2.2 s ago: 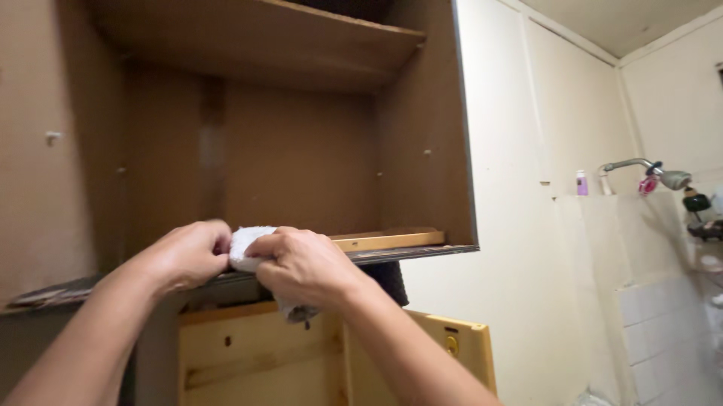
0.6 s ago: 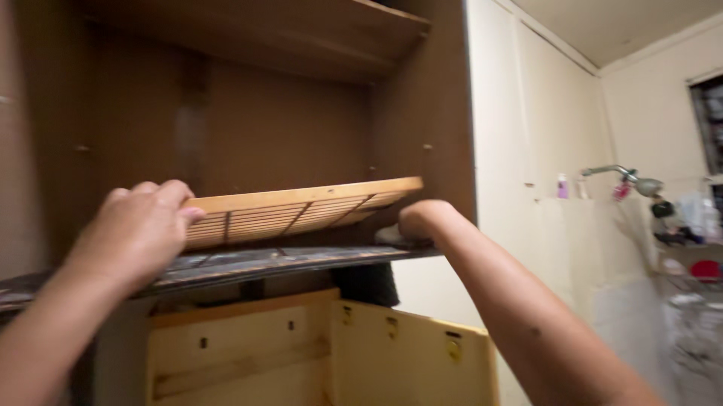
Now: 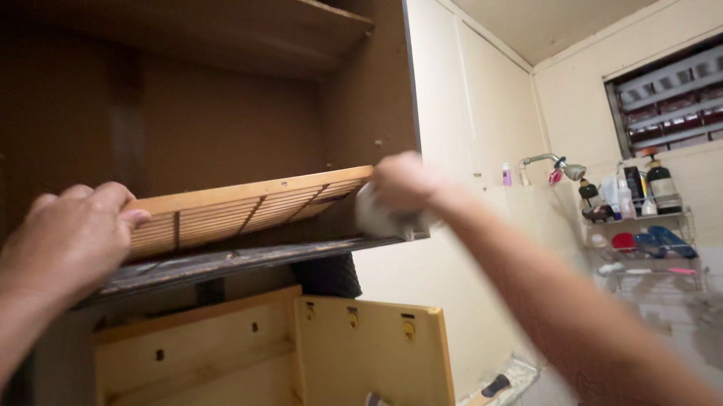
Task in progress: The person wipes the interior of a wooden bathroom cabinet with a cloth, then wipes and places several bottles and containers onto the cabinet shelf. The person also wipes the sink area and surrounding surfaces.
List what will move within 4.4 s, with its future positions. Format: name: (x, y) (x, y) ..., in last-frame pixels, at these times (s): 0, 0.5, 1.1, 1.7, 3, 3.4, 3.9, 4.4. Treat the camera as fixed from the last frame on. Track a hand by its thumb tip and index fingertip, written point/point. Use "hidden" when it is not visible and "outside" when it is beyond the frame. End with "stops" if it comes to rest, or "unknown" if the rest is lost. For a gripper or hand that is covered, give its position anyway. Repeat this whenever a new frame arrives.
white cleaning cloth: (384, 214) (424, 198) (104, 301) outside outside outside outside outside
slatted wooden tray: (254, 208) (263, 232) (268, 244) (268, 244) hidden hidden hidden hidden
left hand: (146, 210)/(125, 212) (158, 238)/(153, 236) outside outside/(24, 350) outside outside outside outside
right hand: (397, 205)/(392, 199) (412, 178)/(412, 180) (65, 254)/(36, 249) outside/(76, 386) outside outside outside/(450, 392) outside/(454, 402)

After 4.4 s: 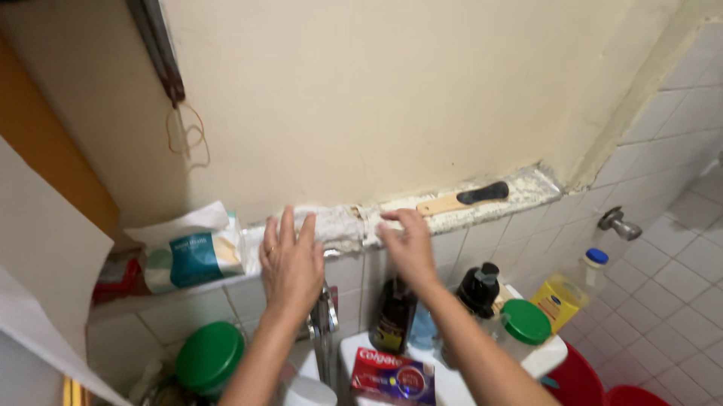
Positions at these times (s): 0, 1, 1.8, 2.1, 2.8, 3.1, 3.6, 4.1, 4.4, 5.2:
white cleaning cloth: (330, 229) (312, 233) (312, 233) (312, 233) (292, 237) (315, 219) (419, 313) (457, 363) (406, 348) outside
black pump bottle with lime-green label: (393, 316) (393, 316) (392, 309) (390, 306) (341, 316) (322, 319) (378, 362) (416, 364) outside outside
left hand: (320, 247)/(311, 221) outside (395, 349)/(364, 312) (401, 343)/(365, 305) (369, 333)/(335, 291) (352, 336)/(315, 300) (403, 402)/(377, 327) outside/(378, 334) outside/(423, 402) outside/(405, 402)
right hand: (382, 228)/(387, 221) outside (387, 314)/(410, 280) (380, 311)/(398, 284) (333, 239)/(322, 221) (334, 232)/(333, 227) (394, 337)/(370, 278) (393, 343)/(422, 305) outside/(437, 330) outside/(428, 343)

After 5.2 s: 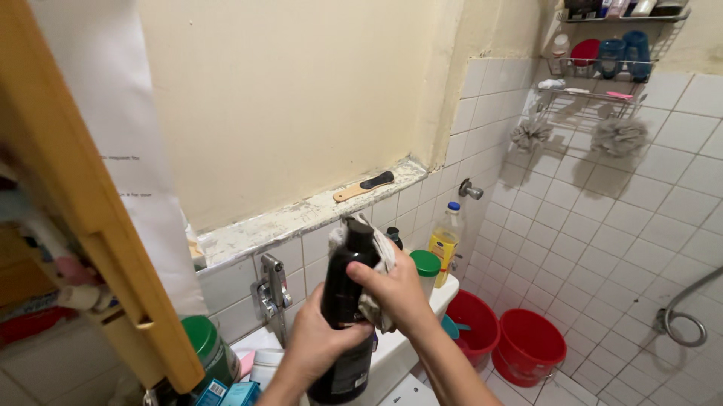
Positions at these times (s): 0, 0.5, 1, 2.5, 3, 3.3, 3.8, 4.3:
white cleaning cloth: (378, 271) (376, 239) (420, 243) outside (440, 296) (453, 268) (438, 320) (441, 67)
black pump bottle with lime-green label: (347, 310) (355, 298) (361, 315) (386, 319) (393, 317) (399, 324) (393, 244) hidden
left hand: (369, 325)/(350, 289) (369, 324)/(341, 283) (381, 339)/(346, 293) (391, 380)/(380, 299) (413, 341)/(361, 275) (408, 351)/(372, 260) (387, 254)/(336, 193) unknown
right hand: (351, 267)/(355, 240) (368, 255)/(372, 223) (418, 237)/(414, 218) (438, 359)/(387, 359) (416, 297)/(419, 254) (430, 280)/(443, 227) (408, 353)/(431, 259) outside

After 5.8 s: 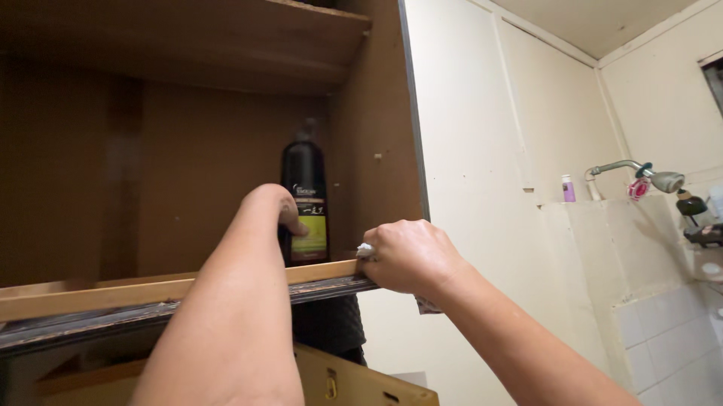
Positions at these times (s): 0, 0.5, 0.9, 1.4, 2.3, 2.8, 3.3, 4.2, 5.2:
white cleaning cloth: (366, 251) (349, 218) (360, 230) (360, 209) (346, 205) (361, 233) (366, 256) (366, 260) (326, 227)
black pump bottle with lime-green label: (305, 197) (305, 197) (310, 196) (319, 195) (314, 201) (307, 195) (315, 192) stops
left hand: (305, 235)/(287, 223) (301, 231)/(283, 221) (300, 213)/(285, 204) (308, 211)/(297, 200) (314, 214)/(305, 205) (309, 241)/(300, 234) (314, 248)/(304, 247) (313, 251)/(305, 244) (304, 257)/(291, 252)
right hand: (367, 261)/(379, 262) (358, 234)/(361, 234) (334, 205)/(348, 201) (306, 189)/(333, 191) (308, 194)/(333, 174) (334, 226)/(340, 215) (341, 240)/(339, 233) (345, 244)/(341, 240) (344, 246)/(338, 242)

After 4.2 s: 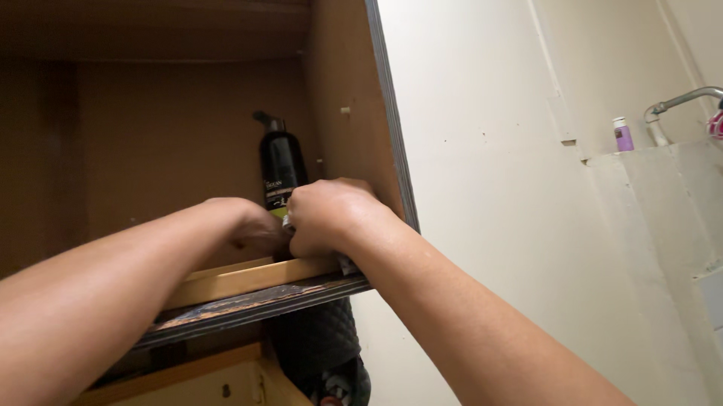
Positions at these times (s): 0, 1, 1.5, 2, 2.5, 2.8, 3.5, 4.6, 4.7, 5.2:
white cleaning cloth: (345, 264) (287, 225) (279, 227) (364, 245) (352, 216) (363, 221) (345, 209) outside outside outside
black pump bottle with lime-green label: (282, 183) (289, 181) (278, 185) (269, 190) (264, 182) (267, 190) (244, 203) hidden hidden hidden
left hand: (296, 252)/(292, 243) (288, 259)/(277, 253) (290, 257)/(287, 248) (277, 236)/(289, 222) (255, 254)/(263, 245) (258, 244)/(261, 239) (229, 172)/(222, 179) outside outside outside
right hand: (312, 246)/(310, 239) (311, 248)/(308, 242) (300, 253)/(302, 245) (313, 246)/(324, 240) (325, 236)/(309, 222) (337, 242)/(320, 223) (281, 183)/(294, 165) outside outside outside

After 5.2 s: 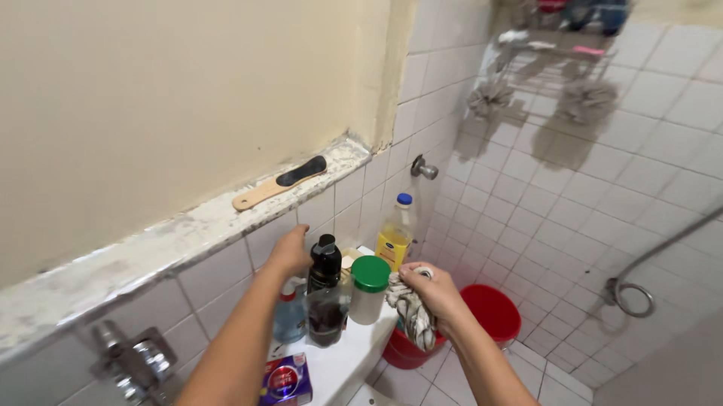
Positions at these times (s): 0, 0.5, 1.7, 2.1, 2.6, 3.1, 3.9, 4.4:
white cleaning cloth: (411, 310) (405, 291) (372, 320) outside outside outside hidden hidden
black pump bottle with gold-trimmed dark green label: (324, 268) (330, 268) (306, 306) outside hidden hidden hidden hidden
left hand: (308, 261)/(307, 227) (325, 281)/(335, 252) (354, 209)/(325, 172) (398, 347)/(308, 226) outside outside outside unknown
right hand: (403, 270)/(399, 272) (398, 258)/(393, 261) (344, 311)/(353, 248) outside/(347, 357) outside outside unknown

